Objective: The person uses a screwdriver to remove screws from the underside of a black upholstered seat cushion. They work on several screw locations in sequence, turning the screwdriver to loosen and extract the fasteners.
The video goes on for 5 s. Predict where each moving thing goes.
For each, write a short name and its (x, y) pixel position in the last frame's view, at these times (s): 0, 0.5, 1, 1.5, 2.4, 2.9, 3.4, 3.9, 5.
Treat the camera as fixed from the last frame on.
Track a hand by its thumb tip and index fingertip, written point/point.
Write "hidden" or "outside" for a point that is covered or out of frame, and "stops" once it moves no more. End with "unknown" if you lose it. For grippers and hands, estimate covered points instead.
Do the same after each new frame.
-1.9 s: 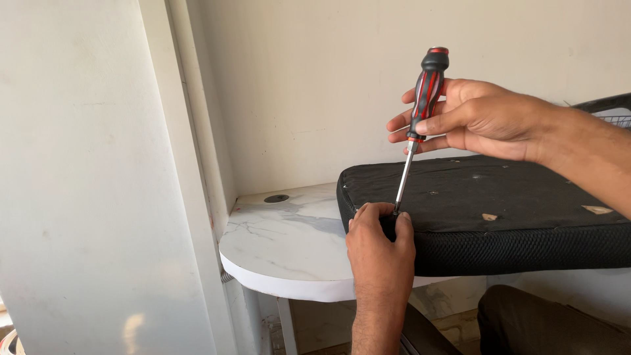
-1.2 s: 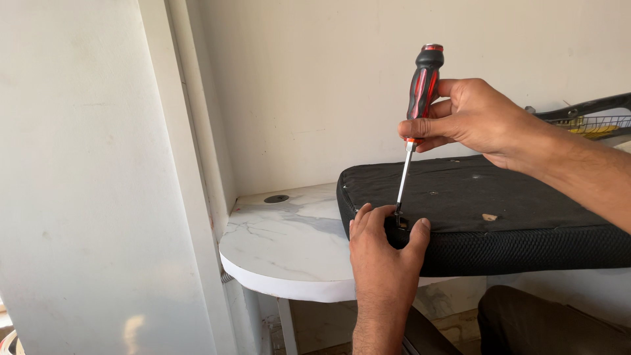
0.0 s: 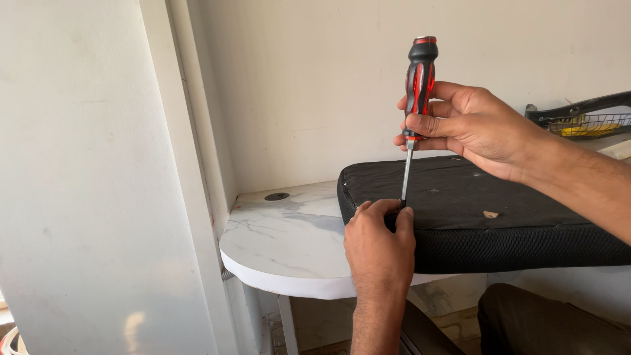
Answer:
red and black screwdriver: (415, 114) (414, 119) (411, 118) (410, 120) (404, 118) (418, 121) (448, 114) (446, 115) (419, 113)
left hand: (405, 212)/(396, 211) (405, 213)/(395, 215) (402, 215)/(395, 215) (403, 215)/(395, 215) (415, 224)/(397, 216) (413, 214)/(409, 215) (389, 185)/(385, 195) (398, 205)/(396, 208) (405, 215)/(396, 210)
right hand: (411, 122)/(400, 113) (403, 127)/(398, 118) (405, 125)/(395, 112) (405, 131)/(394, 117) (408, 128)/(395, 115) (408, 129)/(401, 125) (439, 105)/(432, 118) (437, 110)/(430, 121) (409, 112)/(405, 118)

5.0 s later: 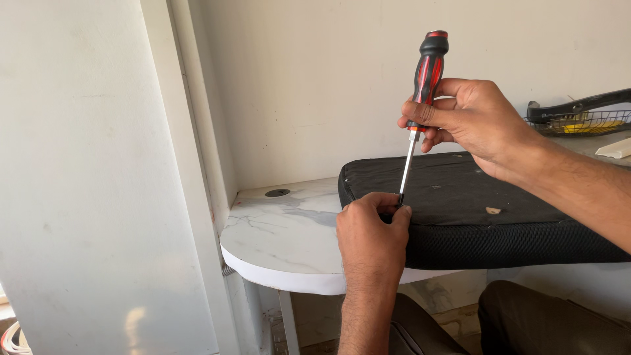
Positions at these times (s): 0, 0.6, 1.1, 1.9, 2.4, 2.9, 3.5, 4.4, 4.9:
red and black screwdriver: (420, 110) (423, 112) (407, 110) (407, 113) (415, 113) (420, 116) (416, 121) (423, 121) (420, 118)
right hand: (410, 109)/(407, 115) (413, 102)/(407, 118) (408, 118)/(397, 110) (414, 116)/(404, 99) (413, 121)/(414, 114) (416, 119)/(422, 111) (416, 124)/(405, 117) (418, 122)/(424, 120) (414, 123)/(405, 113)

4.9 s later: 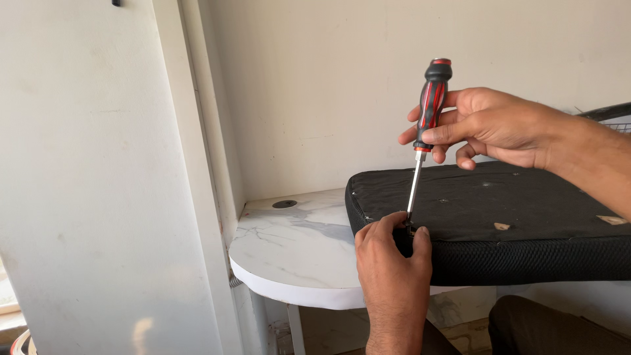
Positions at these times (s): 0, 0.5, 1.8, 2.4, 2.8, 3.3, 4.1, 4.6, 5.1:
right hand: (421, 136)/(411, 126) (423, 137)/(431, 128) (423, 134)/(432, 124) (426, 134)/(428, 124) (426, 133)/(428, 122) (421, 137)/(424, 129) (430, 136)/(421, 125) (428, 132)/(433, 130) (433, 132)/(428, 126)

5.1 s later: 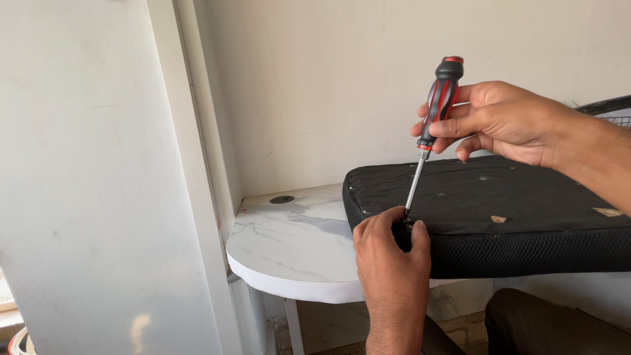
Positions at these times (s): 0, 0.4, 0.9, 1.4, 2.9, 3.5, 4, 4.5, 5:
red and black screwdriver: (433, 128) (440, 128) (443, 134) (446, 134) (461, 144) (447, 139) (443, 135) (452, 136) (446, 134)
right hand: (430, 126)/(426, 120) (434, 131)/(437, 128) (441, 136)/(430, 125) (436, 132)/(442, 128) (459, 140)/(461, 143) (443, 141)/(446, 134) (440, 141)/(430, 130) (447, 138)/(451, 139) (448, 143)/(436, 133)

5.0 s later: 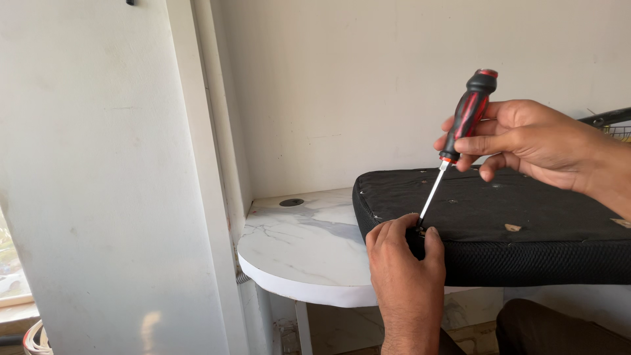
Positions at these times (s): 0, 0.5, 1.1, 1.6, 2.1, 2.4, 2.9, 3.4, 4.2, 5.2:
right hand: (459, 148)/(448, 138) (457, 139)/(454, 131) (458, 141)/(455, 133) (456, 142)/(462, 145) (461, 147)/(447, 135) (459, 144)/(446, 128) (463, 139)/(462, 136) (463, 144)/(459, 141) (468, 144)/(456, 132) (470, 147)/(457, 139)

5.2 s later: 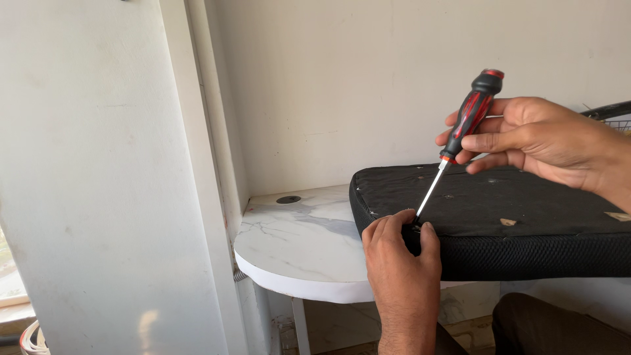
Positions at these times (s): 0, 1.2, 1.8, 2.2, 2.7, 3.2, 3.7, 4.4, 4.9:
red and black screwdriver: (458, 138) (460, 139) (463, 139) (456, 134) (463, 138) (460, 136) (457, 135) (451, 134) (442, 134)
right hand: (467, 144)/(453, 136) (463, 138)/(446, 129) (467, 138)/(453, 129) (468, 135)/(449, 128) (463, 137)/(457, 139) (461, 132)/(447, 122) (457, 136)/(440, 126) (456, 138)/(435, 135) (434, 139)/(433, 137)

